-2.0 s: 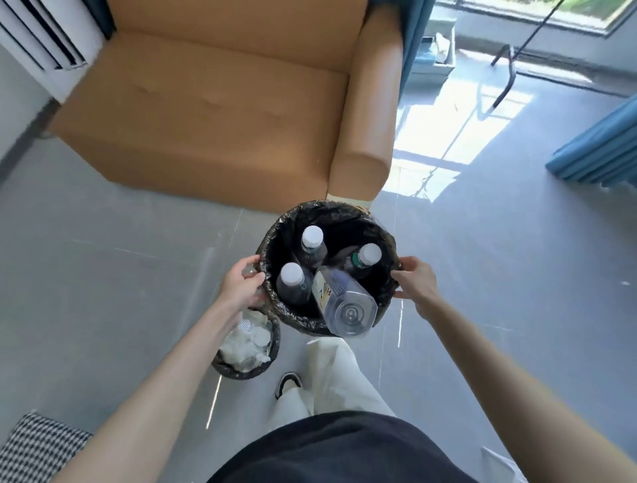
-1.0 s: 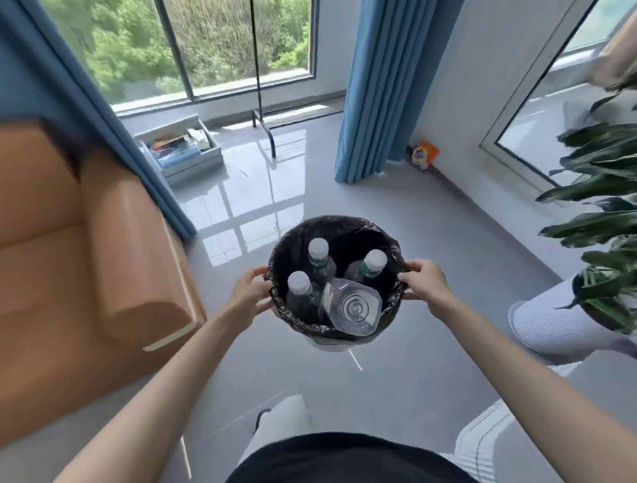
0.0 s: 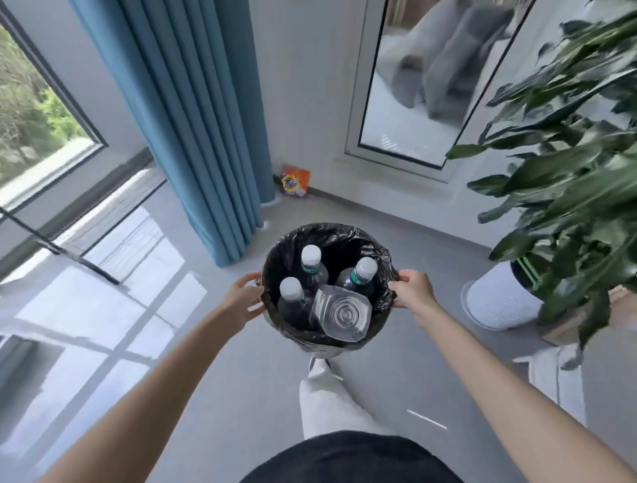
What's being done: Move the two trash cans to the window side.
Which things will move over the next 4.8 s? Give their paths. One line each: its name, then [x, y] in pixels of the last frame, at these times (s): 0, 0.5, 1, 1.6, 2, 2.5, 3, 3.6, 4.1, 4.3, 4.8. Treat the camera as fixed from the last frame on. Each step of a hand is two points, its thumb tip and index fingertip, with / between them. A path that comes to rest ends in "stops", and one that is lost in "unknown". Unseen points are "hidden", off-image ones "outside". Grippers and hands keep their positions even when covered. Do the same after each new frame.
black trash can with plastic bottles: [328, 288] [337, 174] [337, 132] [336, 161] [334, 184] [332, 193] [336, 179] stops
left hand: [267, 294]/[268, 275] [292, 179]/[292, 168] [303, 131]/[305, 126] [313, 155]/[315, 152] [313, 181]/[315, 179] [314, 189]/[315, 186] [324, 159]/[324, 158] [336, 98]/[337, 99] [362, 90]/[370, 92] [374, 104]/[384, 108] [372, 200]/[387, 211]
right hand: [391, 288]/[384, 282] [385, 181]/[378, 175] [371, 143]/[368, 135] [362, 169]/[362, 168] [356, 192]/[354, 188] [352, 197]/[355, 197] [358, 165]/[359, 166] [370, 115]/[366, 114] [387, 106]/[387, 108] [392, 126]/[394, 128] [344, 242]/[354, 244]

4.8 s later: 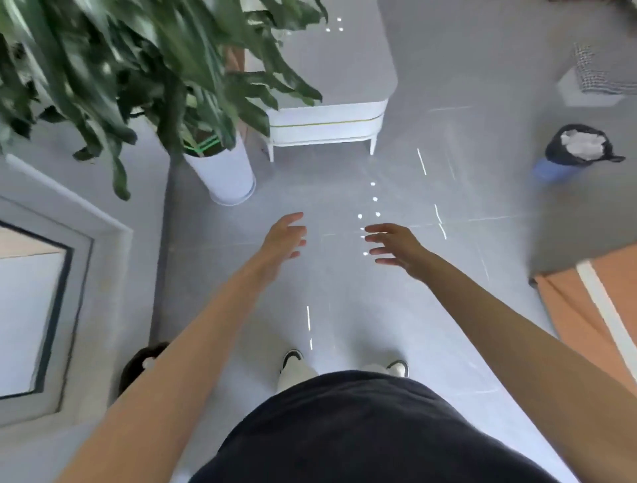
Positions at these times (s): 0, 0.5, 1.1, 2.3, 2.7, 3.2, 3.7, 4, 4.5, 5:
blue trash can with crumpled paper: [574, 152] [574, 152] [574, 152] [574, 152] [579, 156] [569, 163] [593, 152] outside outside outside
left hand: [304, 229]/[304, 213] [528, 200]/[524, 190] [617, 100]/[614, 100] [629, 84]/[625, 90] [595, 122]/[592, 122] [582, 130]/[582, 129] [599, 112]/[604, 115] outside outside outside
right hand: [374, 238]/[365, 231] [605, 252]/[596, 243] outside outside [608, 158]/[605, 160] [599, 166]/[593, 170] [624, 153]/[625, 152] outside outside outside

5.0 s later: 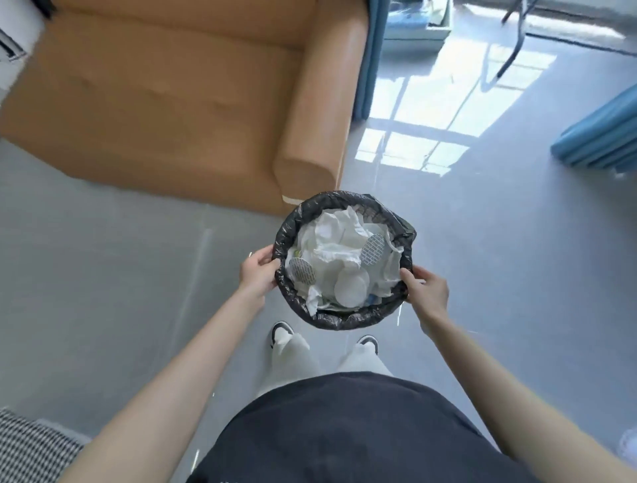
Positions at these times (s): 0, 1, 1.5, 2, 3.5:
blue trash can with crumpled paper: [343, 260] outside outside outside outside
left hand: [281, 262]/[278, 246] outside outside outside outside
right hand: [401, 271]/[397, 268] outside outside outside outside

